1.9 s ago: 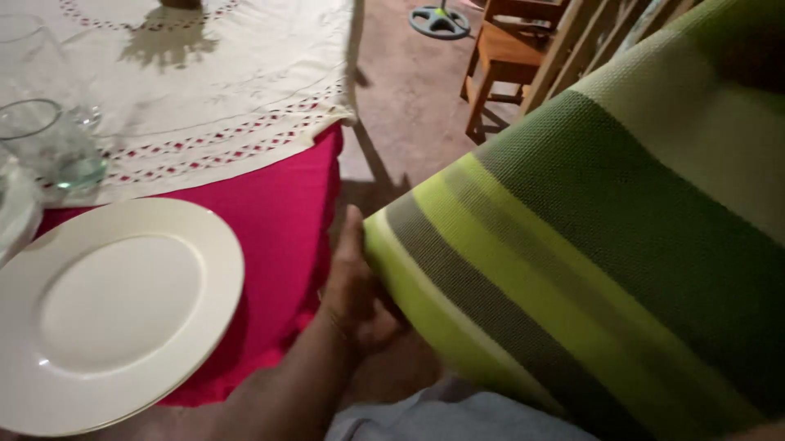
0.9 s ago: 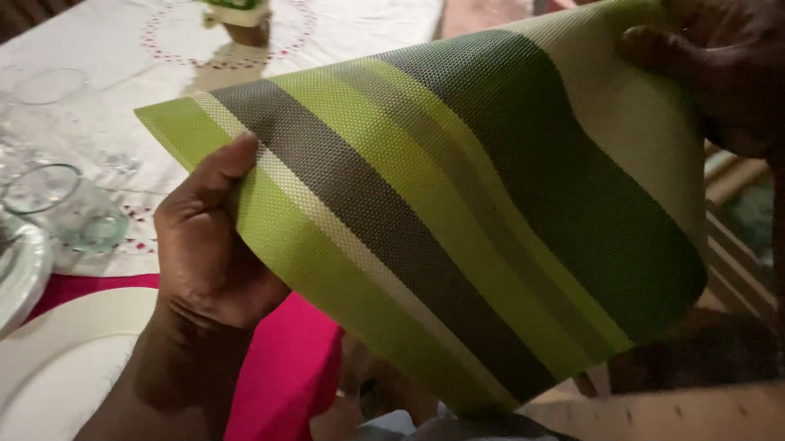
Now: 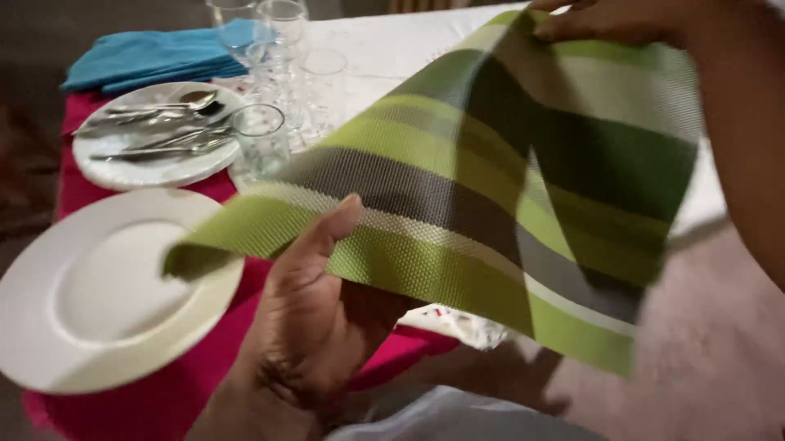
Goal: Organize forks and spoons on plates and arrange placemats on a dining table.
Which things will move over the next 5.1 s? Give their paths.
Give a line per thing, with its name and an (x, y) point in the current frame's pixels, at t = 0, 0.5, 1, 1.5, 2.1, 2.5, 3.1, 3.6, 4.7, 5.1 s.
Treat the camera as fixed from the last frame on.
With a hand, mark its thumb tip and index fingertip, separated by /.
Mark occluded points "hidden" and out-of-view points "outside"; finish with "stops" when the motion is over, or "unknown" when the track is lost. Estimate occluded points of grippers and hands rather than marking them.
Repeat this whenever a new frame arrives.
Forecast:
stack of green striped placemats: (478, 196) (421, 244) (402, 250) (422, 261) (460, 249) (447, 259) (415, 282) (423, 284) (469, 255) (471, 254)
large white dinner plate: (116, 284) (116, 284) (116, 284) (116, 284) (116, 284) (116, 284) (116, 284) (109, 290) (100, 282) (100, 282)
left hand: (348, 205)/(400, 197) (386, 283)/(393, 275) (189, 364)/(266, 343) (264, 351)/(272, 335) (268, 330)/(268, 310) (277, 382)/(319, 363) (183, 381)/(214, 389) (75, 380)/(32, 391) (353, 280)/(300, 278) (349, 271)/(306, 267)
right hand: (542, 39)/(541, 11) (502, 165)/(516, 143) (524, 252)/(547, 236) (550, 241)/(561, 244) (578, 236)/(569, 234) (571, 227)/(562, 220) (540, 247)/(545, 240) (539, 252)/(550, 249) (571, 211)/(567, 198) (570, 214)/(566, 203)

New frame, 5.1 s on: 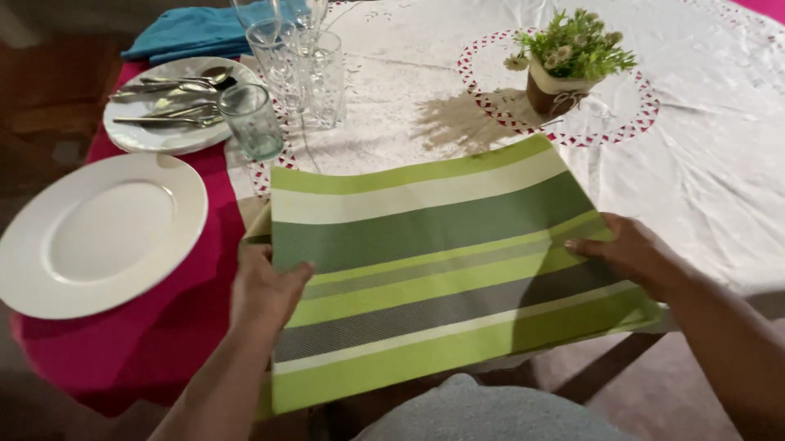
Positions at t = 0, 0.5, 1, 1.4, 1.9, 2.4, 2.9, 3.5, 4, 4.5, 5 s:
stack of green striped placemats: (442, 269) (432, 270) (415, 268) (389, 274) (387, 280) (393, 269) (396, 277) (372, 277) (386, 277) (383, 270) (379, 269)
left hand: (310, 265)/(274, 253) (287, 284)/(265, 271) (259, 246)/(257, 253) (234, 268)/(229, 277) (253, 268)/(224, 235) (303, 245)/(283, 194) (371, 211)/(361, 173) (493, 302)/(504, 255) (557, 307)/(543, 279) (587, 291)/(555, 306) (531, 269)/(536, 289)
right hand: (569, 245)/(573, 232) (571, 254)/(591, 232) (556, 227)/(565, 228) (531, 243)/(543, 249) (510, 220)/(541, 201) (507, 193)/(518, 164) (415, 206)/(421, 164) (586, 319)/(603, 312) (590, 343)/(612, 320) (562, 323)/(573, 314) (532, 306)/(546, 304)

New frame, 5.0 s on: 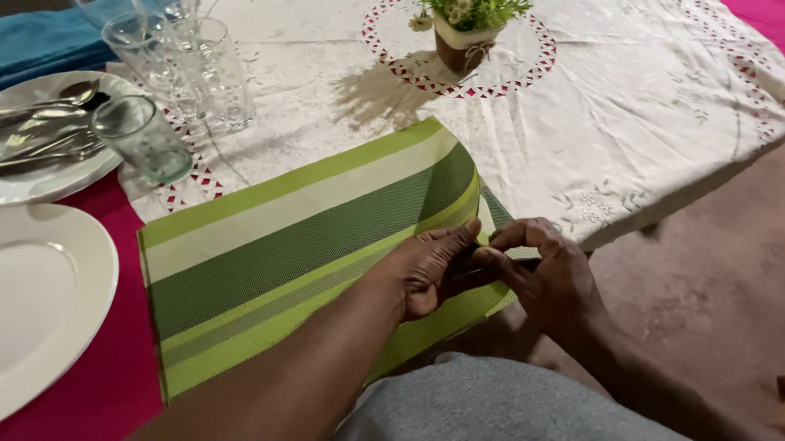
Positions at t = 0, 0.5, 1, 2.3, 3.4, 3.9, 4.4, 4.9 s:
stack of green striped placemats: (325, 263) (325, 283) (267, 289) (245, 315) (292, 300) (299, 287) (264, 302) (287, 291)
left hand: (474, 222)/(483, 240) (318, 210)/(343, 217) (141, 361)/(163, 367) (188, 336)/(98, 328) (186, 371)/(137, 361) (190, 348)/(156, 314) (203, 289)/(214, 286) (205, 281)/(205, 287)
right hand: (484, 258)/(495, 252) (521, 227)/(527, 213) (398, 207)/(400, 191) (302, 302)/(280, 251) (471, 204)/(489, 185) (464, 198)/(480, 191) (263, 251)/(288, 240) (312, 239)/(306, 236)

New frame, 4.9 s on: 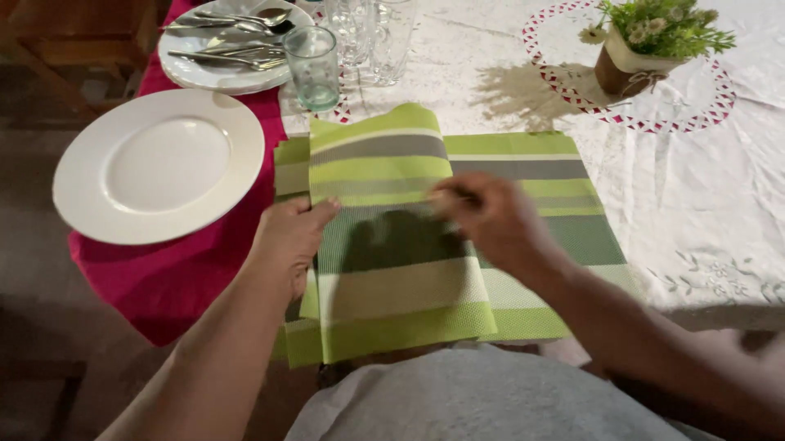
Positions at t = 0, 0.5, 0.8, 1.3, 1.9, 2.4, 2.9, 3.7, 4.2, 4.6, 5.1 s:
stack of green striped placemats: (392, 239) (400, 233) (397, 232) (404, 232) (397, 242) (388, 237) (392, 232) (390, 229) (345, 241) (332, 242) (345, 234)
green striped placemat: hidden hidden hidden hidden (513, 199) (513, 199) (526, 230) (504, 216) (418, 221) (401, 222) (411, 211)
green striped placemat: (540, 214) (522, 230) (523, 228) (530, 227) (442, 201) (383, 220) (393, 220) (389, 218) hidden hidden hidden
left hand: (336, 202)/(329, 209) (335, 221)/(324, 221) (331, 219)/(332, 221) (333, 221)/(330, 224) (331, 211)/(328, 223) (317, 207)/(310, 225) (325, 214)/(324, 215) (328, 216)/(320, 214) (324, 211)/(320, 213) (325, 213)/(325, 214) (347, 202)/(345, 196)
right hand: (440, 199)/(433, 196) (590, 222)/(623, 212) (590, 222)/(610, 215) (603, 220)/(617, 221) (399, 172)/(406, 195) (338, 208)/(343, 211) (585, 202)/(610, 195) (510, 157)/(517, 168) (370, 200)/(378, 211) (368, 217)/(367, 223) (355, 219)/(364, 199)

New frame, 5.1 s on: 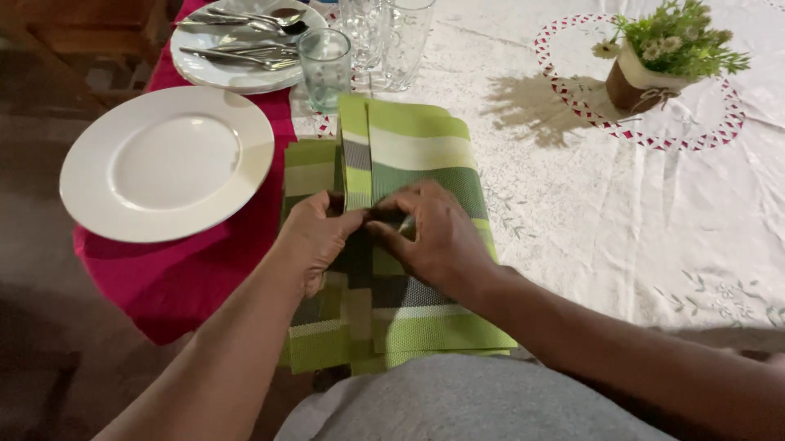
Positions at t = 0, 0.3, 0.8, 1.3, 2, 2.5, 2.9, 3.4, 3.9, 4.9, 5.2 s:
stack of green striped placemats: (362, 245) (376, 240) (425, 234) (419, 235) (522, 214) (484, 241) (497, 239) (534, 221) (503, 255) (527, 256) (533, 243)
green striped placemat: (432, 227) (459, 230) (528, 256) (551, 232) (395, 215) stops
green striped placemat: hidden hidden (438, 223) (425, 235) (528, 214) hidden hidden hidden hidden hidden hidden
left hand: (366, 213)/(363, 207) (397, 190)/(396, 182) (412, 189)/(407, 181) (376, 184)/(351, 166) (558, 101)/(520, 82) (638, 254)/(622, 206) (381, 211)/(324, 188) (329, 180)/(332, 187) (377, 169)/(365, 173) (389, 228)/(383, 231) (488, 178)/(451, 138)
right hand: (374, 232)/(383, 211) (385, 200)/(437, 151) (468, 214)/(500, 166) (625, 214)/(602, 208) (657, 158)/(609, 152) (645, 198)/(607, 217) (629, 224)/(611, 224) (776, 154)/(731, 113) (653, 216)/(653, 213) (704, 179)/(681, 190) (695, 181)/(667, 192)

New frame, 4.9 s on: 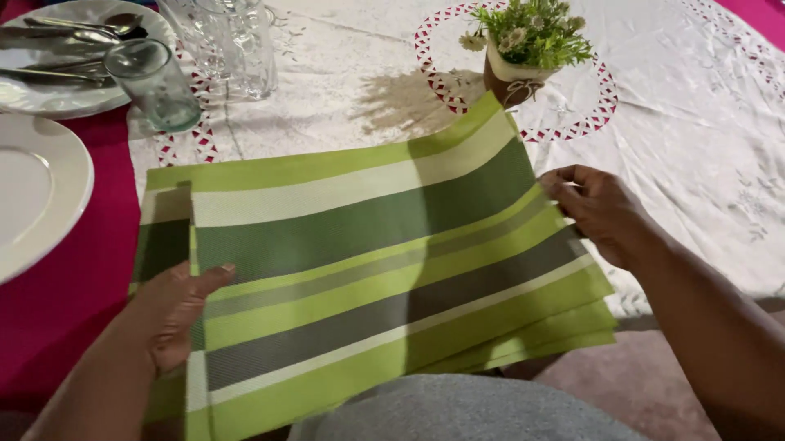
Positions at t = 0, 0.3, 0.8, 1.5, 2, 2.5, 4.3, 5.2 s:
stack of green striped placemats: (392, 276) (400, 260) (382, 255) (374, 257) (370, 233) (507, 234) (457, 203) (499, 239)
green striped placemat: hidden hidden hidden (511, 192) (511, 183) (664, 175) (668, 214) (635, 221)
left hand: (231, 269)/(241, 266) (323, 204)/(270, 164) (518, 162)/(462, 180) (493, 202)/(483, 213) (316, 175)/(271, 176) (472, 192)/(418, 194) (518, 99)/(498, 106) (544, 260)/(513, 227)
right hand: (553, 175)/(543, 185) (542, 179)/(529, 189) (524, 183)/(499, 193) (510, 207)/(506, 201) (577, 146)/(550, 121) (771, 127)/(745, 120) outside/(772, 178) outside/(782, 192)

